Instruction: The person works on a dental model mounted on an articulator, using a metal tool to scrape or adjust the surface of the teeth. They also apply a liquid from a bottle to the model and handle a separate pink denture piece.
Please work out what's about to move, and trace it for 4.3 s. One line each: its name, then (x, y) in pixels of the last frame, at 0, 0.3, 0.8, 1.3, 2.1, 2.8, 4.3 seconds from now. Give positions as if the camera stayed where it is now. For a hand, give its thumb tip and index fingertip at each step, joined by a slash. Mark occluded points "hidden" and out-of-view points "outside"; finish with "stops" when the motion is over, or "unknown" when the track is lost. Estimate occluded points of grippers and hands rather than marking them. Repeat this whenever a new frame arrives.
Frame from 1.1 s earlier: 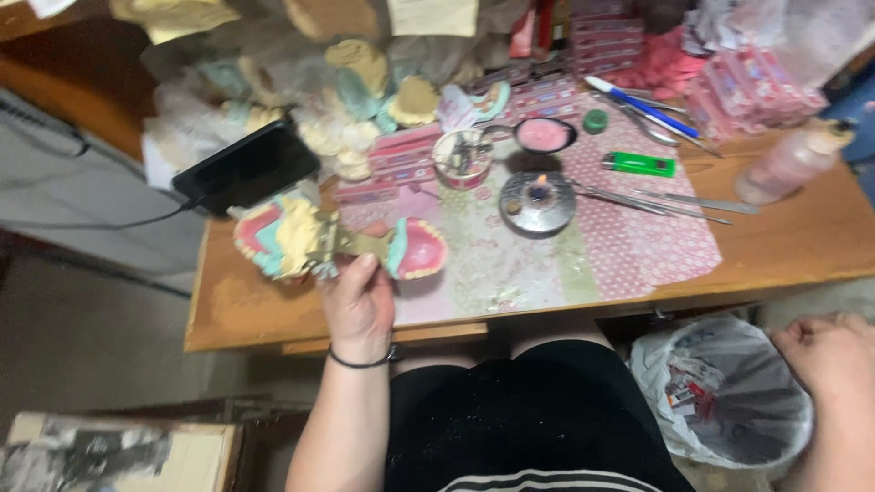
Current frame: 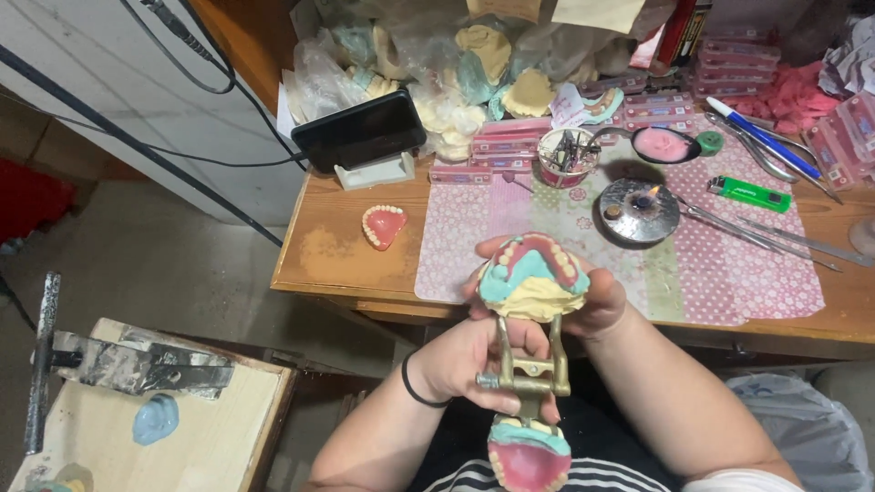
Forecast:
dental model on metal articulator: (529, 353) (521, 293) (490, 263) (502, 272) (520, 255) (493, 274) (312, 231)
left hand: (523, 430)/(546, 380) (452, 320)/(502, 314) (441, 277)/(412, 228) (462, 267)/(476, 231) (518, 293)/(477, 210) (497, 337)/(471, 224) (339, 270)/(294, 222)
right hand: (629, 294)/(478, 252) (646, 279)/(555, 184) (541, 324)/(561, 201) (489, 329)/(527, 230) (492, 324)/(555, 211) (514, 315)/(550, 227) (576, 299)/(578, 258)

